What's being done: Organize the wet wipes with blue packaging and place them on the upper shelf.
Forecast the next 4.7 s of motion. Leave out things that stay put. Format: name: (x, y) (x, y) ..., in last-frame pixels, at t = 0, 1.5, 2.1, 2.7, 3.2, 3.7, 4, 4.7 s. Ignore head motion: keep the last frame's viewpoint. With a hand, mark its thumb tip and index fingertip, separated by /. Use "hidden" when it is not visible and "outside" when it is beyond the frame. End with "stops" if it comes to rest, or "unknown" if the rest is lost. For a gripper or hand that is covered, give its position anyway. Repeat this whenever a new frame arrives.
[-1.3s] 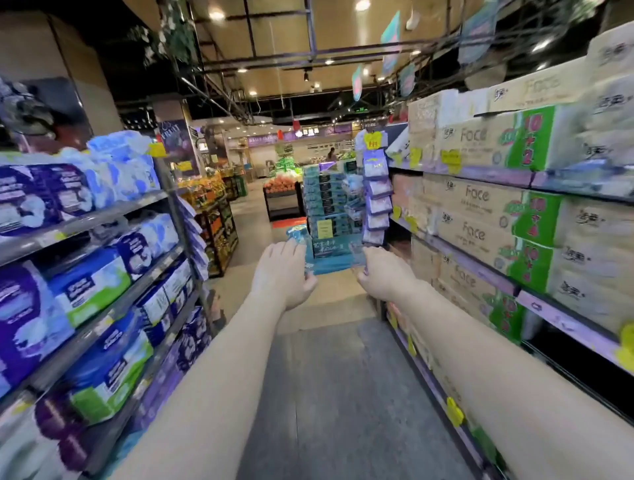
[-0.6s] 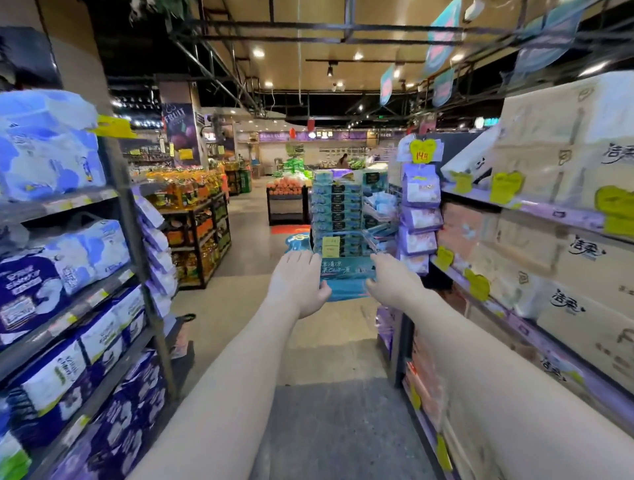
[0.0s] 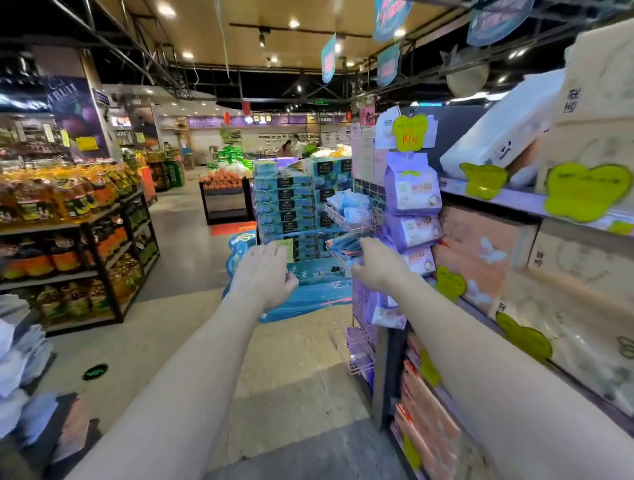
thick blue and white EDI wipes pack: hidden (348, 197) (356, 202) (354, 203) (354, 199) (354, 193) (360, 191) (362, 205)
left hand: (291, 271)/(283, 254) (338, 200)/(342, 190) (350, 205)/(359, 193) (348, 207)/(359, 190) (349, 201)/(361, 184) (348, 198)/(357, 182) (350, 194)/(357, 182) (348, 209)/(357, 198)
right hand: (355, 262)/(362, 251) (343, 216)/(365, 209) (341, 215)/(364, 209) (345, 216)/(363, 198) (355, 224)/(368, 213) (350, 202)/(369, 202) (361, 198)/(369, 196) (363, 199)/(378, 207)

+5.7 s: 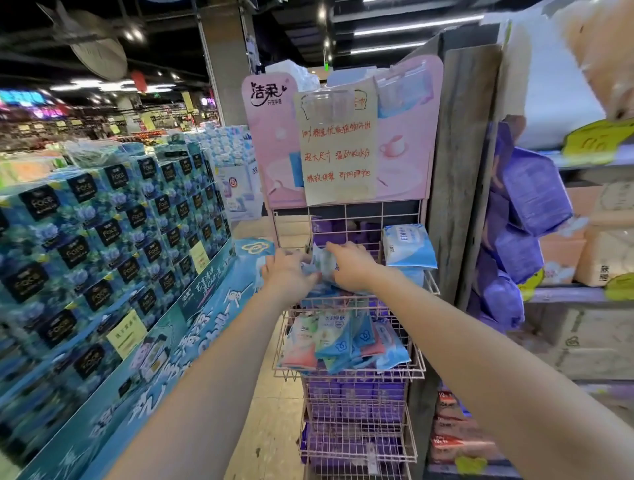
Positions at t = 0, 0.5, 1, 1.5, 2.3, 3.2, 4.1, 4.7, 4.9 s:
flat blue wipes packet: (266, 269) (297, 274) (289, 266) (285, 256) (269, 226) (261, 220) (281, 228) (301, 228) (310, 228)
green wipes packet: (322, 262) (326, 253) (306, 246) (306, 239) (288, 233) (269, 229) (281, 232) (316, 221) (336, 216)
green wipes packet: hidden hidden hidden (348, 275) (331, 267) (306, 233) (290, 251) (310, 233) (331, 225)
left hand: (318, 273)/(311, 266) (292, 248)/(287, 245) (295, 266)/(263, 257) (292, 238)/(299, 227) (295, 247)/(291, 232) (290, 243)/(287, 226) (294, 251)/(304, 243) (314, 237)/(312, 223) (318, 236)/(315, 224)
right hand: (329, 275)/(332, 246) (329, 246)/(338, 229) (311, 237)/(316, 223) (311, 228)/(321, 221) (340, 264)/(349, 259) (314, 229)/(338, 208) (316, 256)/(315, 244) (339, 242)/(341, 208) (356, 232)/(355, 202)

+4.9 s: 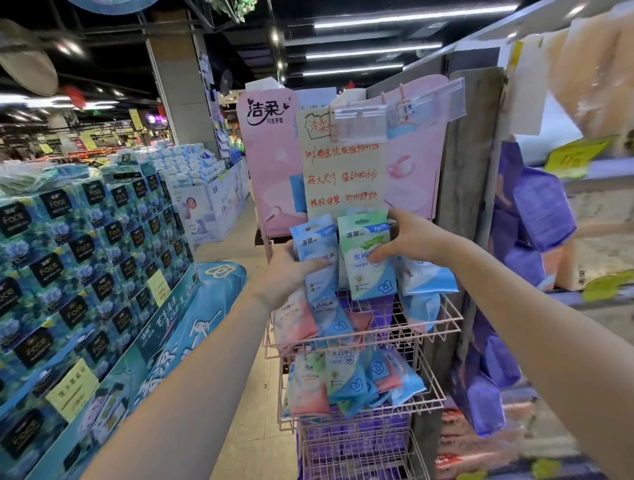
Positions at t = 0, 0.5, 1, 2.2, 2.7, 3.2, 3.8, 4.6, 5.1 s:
flat blue wipes packet: (317, 257) (319, 266) (326, 268) (273, 264) (287, 248) (264, 239) (243, 257) (232, 261) (224, 255)
flat blue wipes packet: (333, 321) (333, 321) (333, 321) (323, 297) (323, 257) (292, 260) (251, 268) (241, 270) (234, 265)
green wipes packet: (365, 247) (375, 264) (379, 266) (373, 244) stops
green wipes packet: (369, 260) (389, 273) (397, 273) (350, 279) stops
bunch of pink wipes packets: (295, 321) (295, 321) (295, 321) (295, 321) (295, 321) (295, 321) (297, 313) (306, 307) (305, 305)
left hand: (326, 265)/(318, 251) (325, 270)/(321, 259) (331, 271)/(328, 260) (280, 264)/(279, 253) (295, 251)/(317, 246) (295, 264)/(289, 246) (259, 271)/(251, 255) (246, 270)/(242, 257) (236, 264)/(231, 254)
right hand: (372, 260)/(366, 226) (376, 272)/(382, 251) (385, 264)/(384, 235) (319, 297)/(325, 271) (325, 250)/(331, 230) (329, 285)/(327, 267) (295, 321)/(314, 314) (308, 318)/(303, 299) (314, 324)/(316, 315)

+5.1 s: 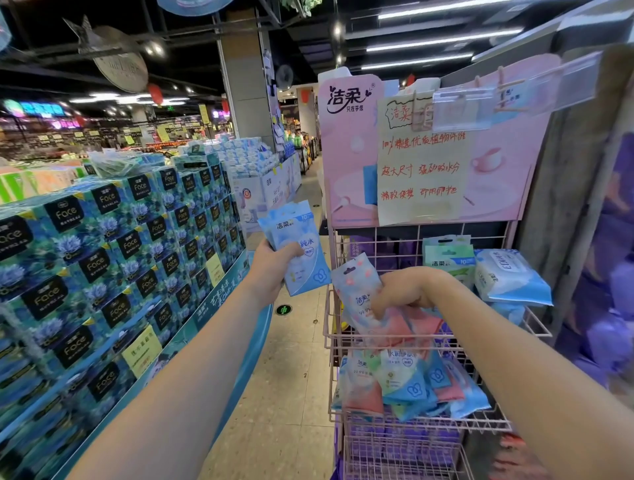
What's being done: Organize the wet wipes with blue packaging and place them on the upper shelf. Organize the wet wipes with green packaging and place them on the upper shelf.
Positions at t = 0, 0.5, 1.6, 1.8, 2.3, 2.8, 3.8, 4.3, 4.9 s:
flat blue wipes packet: (291, 242) (287, 237) (342, 241) (356, 241) (397, 242) (404, 254) (388, 259) stops
flat blue wipes packet: (300, 252) (295, 246) (351, 254) (364, 254) (403, 253) (405, 268) (394, 309) stops
bunch of pink wipes packets: (369, 300) (358, 253) (350, 314) (348, 282) stops
left hand: (302, 252)/(297, 242) (299, 246)/(296, 235) (357, 258)/(352, 239) (368, 258)/(365, 239) (412, 255)/(393, 227) (414, 267)/(383, 246) (399, 314)/(394, 308) (395, 385)/(384, 373) (389, 383)/(389, 388)
right hand: (378, 320)/(378, 312) (359, 273)/(352, 246) (361, 301)/(378, 278) (372, 302)/(379, 283) (414, 249)/(408, 228) (415, 265)/(422, 245) (439, 344)/(431, 324) (407, 383)/(418, 381) (414, 413)/(411, 404)

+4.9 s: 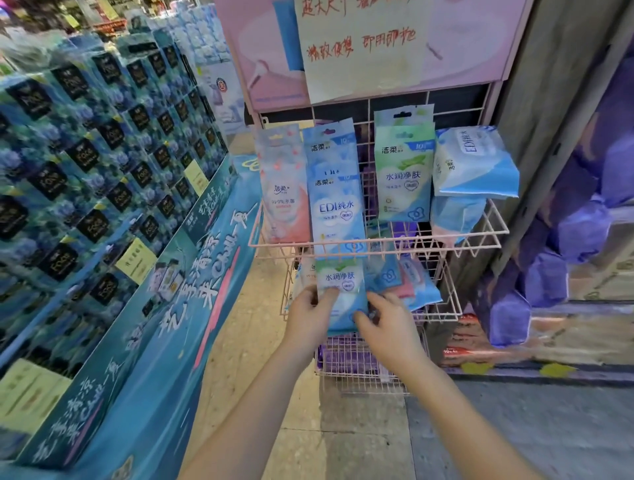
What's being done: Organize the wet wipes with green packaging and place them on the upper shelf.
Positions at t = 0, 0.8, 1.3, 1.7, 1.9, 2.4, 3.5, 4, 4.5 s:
green wipes packet: (342, 292) (304, 324) (296, 322) (269, 315) (266, 307) (281, 307) (313, 264) (268, 176) (314, 152)
green wipes packet: hidden (355, 295) (331, 336) (311, 331) (312, 324) (316, 328) (347, 278) (332, 213) (368, 185)
green wipes packet: (381, 262) (381, 262) (381, 262) (372, 269) (374, 269) (345, 322) (379, 307) (430, 88) (417, 181)
left hand: (333, 288)/(335, 292) (297, 331)/(290, 326) (323, 335)/(306, 332) (305, 330)/(286, 323) (305, 322)/(289, 316) (319, 330)/(308, 315) (344, 295)/(343, 274) (317, 209)/(307, 192) (350, 187)/(339, 176)
right hand: (356, 314)/(356, 305) (366, 312)/(376, 302) (347, 359)/(359, 361) (364, 266)/(402, 264) (368, 264)/(408, 261) (344, 341)/(354, 332) (380, 306)/(391, 281) (435, 106)/(439, 75) (426, 167)/(426, 122)

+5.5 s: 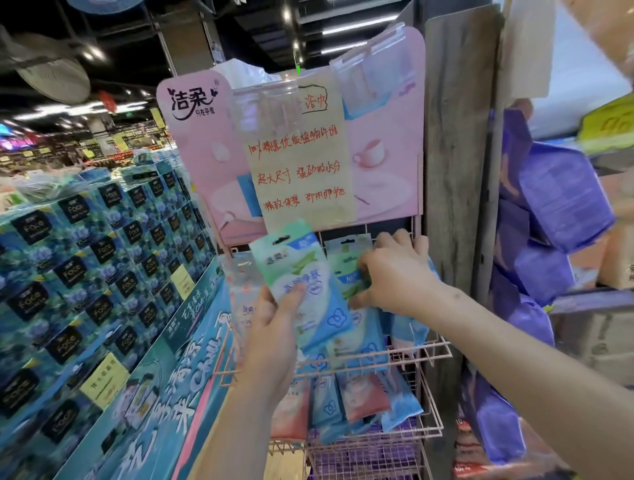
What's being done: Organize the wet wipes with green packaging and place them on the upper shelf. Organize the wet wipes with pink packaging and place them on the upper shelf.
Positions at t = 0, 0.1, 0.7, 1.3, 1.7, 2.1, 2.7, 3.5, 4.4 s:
green wipes packet: (300, 283) (319, 293) (349, 305) (352, 302) (349, 288) (358, 306) (364, 303) stops
pink wipes packet: (363, 393) (363, 393) (363, 393) (363, 393) (363, 393) (363, 393) (363, 393) (366, 393) (230, 454)
pink wipes packet: (292, 411) (292, 411) (292, 411) (292, 411) (292, 411) (292, 411) (292, 411) (292, 411) (281, 404)
left hand: (302, 288)/(298, 274) (319, 296)/(316, 282) (366, 324)/(326, 297) (368, 332)/(339, 298) (364, 314)/(333, 279) (381, 337)/(333, 293) (342, 370)/(327, 349) (340, 436)/(332, 417) (232, 435)/(229, 429)
right hand: (347, 301)/(367, 274) (357, 289)/(363, 260) (349, 293)/(339, 255) (360, 304)/(351, 268) (354, 288)/(334, 245) (361, 314)/(347, 248) (348, 360)/(336, 309) (366, 403)/(382, 383) (291, 408)/(300, 395)

